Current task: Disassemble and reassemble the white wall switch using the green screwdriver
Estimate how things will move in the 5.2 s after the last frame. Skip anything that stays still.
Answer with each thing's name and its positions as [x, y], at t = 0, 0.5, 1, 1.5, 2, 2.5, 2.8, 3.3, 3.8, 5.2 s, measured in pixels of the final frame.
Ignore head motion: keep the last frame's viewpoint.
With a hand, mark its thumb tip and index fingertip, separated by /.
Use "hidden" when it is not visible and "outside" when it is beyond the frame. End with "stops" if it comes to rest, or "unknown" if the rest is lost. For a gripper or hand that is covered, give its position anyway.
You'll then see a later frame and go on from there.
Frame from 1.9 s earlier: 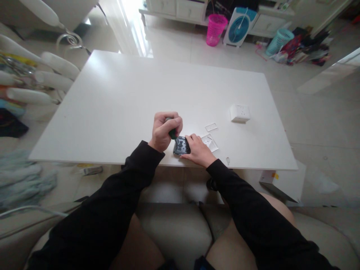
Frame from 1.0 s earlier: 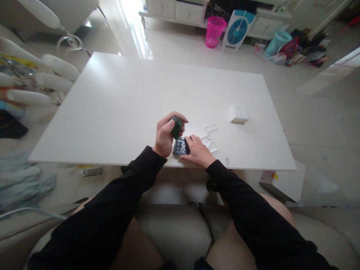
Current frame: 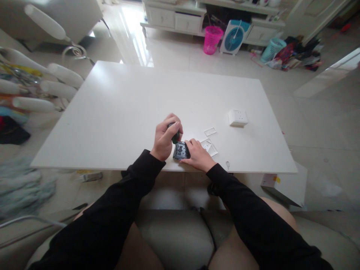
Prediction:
left hand: [180, 122]/[180, 133] [174, 122]/[177, 130] [180, 118]/[175, 128] [185, 118]/[182, 127] [187, 117]/[184, 126] [180, 104]/[182, 119] [186, 112]/[182, 125] [185, 113]/[177, 125] [184, 112]/[186, 123] [184, 111]/[186, 127]

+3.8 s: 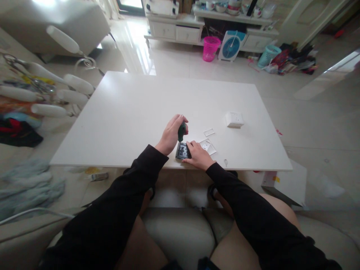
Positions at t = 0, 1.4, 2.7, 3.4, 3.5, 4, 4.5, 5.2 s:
left hand: [185, 114]/[187, 123] [184, 113]/[187, 127] [174, 107]/[181, 122] [175, 108]/[182, 124] [177, 110]/[180, 124] [177, 111]/[184, 125] [176, 107]/[182, 123] [176, 108]/[183, 126]

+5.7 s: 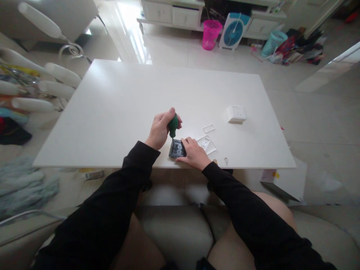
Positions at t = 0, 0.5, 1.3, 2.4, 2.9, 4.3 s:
green screwdriver: [173, 126] [168, 130] [172, 140] [172, 133] [173, 131] [172, 128]
left hand: [175, 106]/[179, 125] [176, 109]/[174, 128] [187, 130]/[175, 142] [181, 116]/[176, 128] [173, 109]/[177, 131] [176, 108]/[176, 126]

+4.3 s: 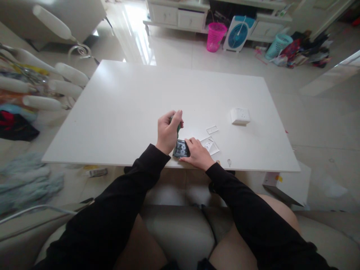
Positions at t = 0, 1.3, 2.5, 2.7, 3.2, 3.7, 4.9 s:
left hand: [183, 108]/[182, 126] [187, 112]/[185, 132] [185, 108]/[179, 131] [189, 112]/[181, 133] [193, 122]/[186, 135] [183, 114]/[181, 126] [181, 109]/[176, 126]

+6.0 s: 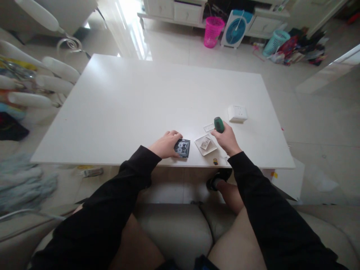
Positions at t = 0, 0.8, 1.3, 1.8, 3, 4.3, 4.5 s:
green screwdriver: [220, 127] [209, 142] [217, 133] [211, 137] [192, 149] [193, 147] [195, 147]
white switch rocker: [206, 143] [204, 145] [203, 134] [193, 134] [179, 138] [183, 145] [183, 145]
left hand: [179, 155]/[183, 140] [177, 155]/[184, 140] [189, 139]/[191, 135] [196, 137]/[192, 132] [177, 143]/[181, 137] [184, 151]/[183, 147] [186, 151]/[184, 145]
right hand: [212, 130]/[215, 131] [202, 147]/[206, 140] [201, 140]/[204, 129] [196, 146]/[200, 127] [188, 154]/[184, 147] stops

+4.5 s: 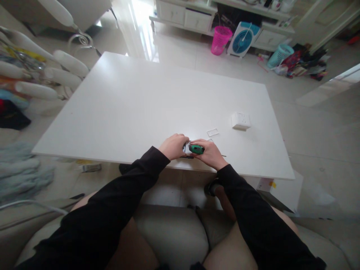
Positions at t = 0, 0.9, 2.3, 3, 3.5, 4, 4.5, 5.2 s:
green screwdriver: [198, 150] [206, 140] [216, 137] [211, 137] stops
left hand: [189, 154]/[187, 148] [185, 155]/[189, 142] [191, 128]/[191, 127] [196, 127]/[192, 128] [197, 128]/[192, 129] [198, 128]/[193, 129] [199, 129]/[196, 128] [196, 140]/[198, 125]
right hand: [190, 154]/[189, 148] [200, 143]/[199, 138] [210, 132]/[196, 133] [195, 137]/[199, 137] stops

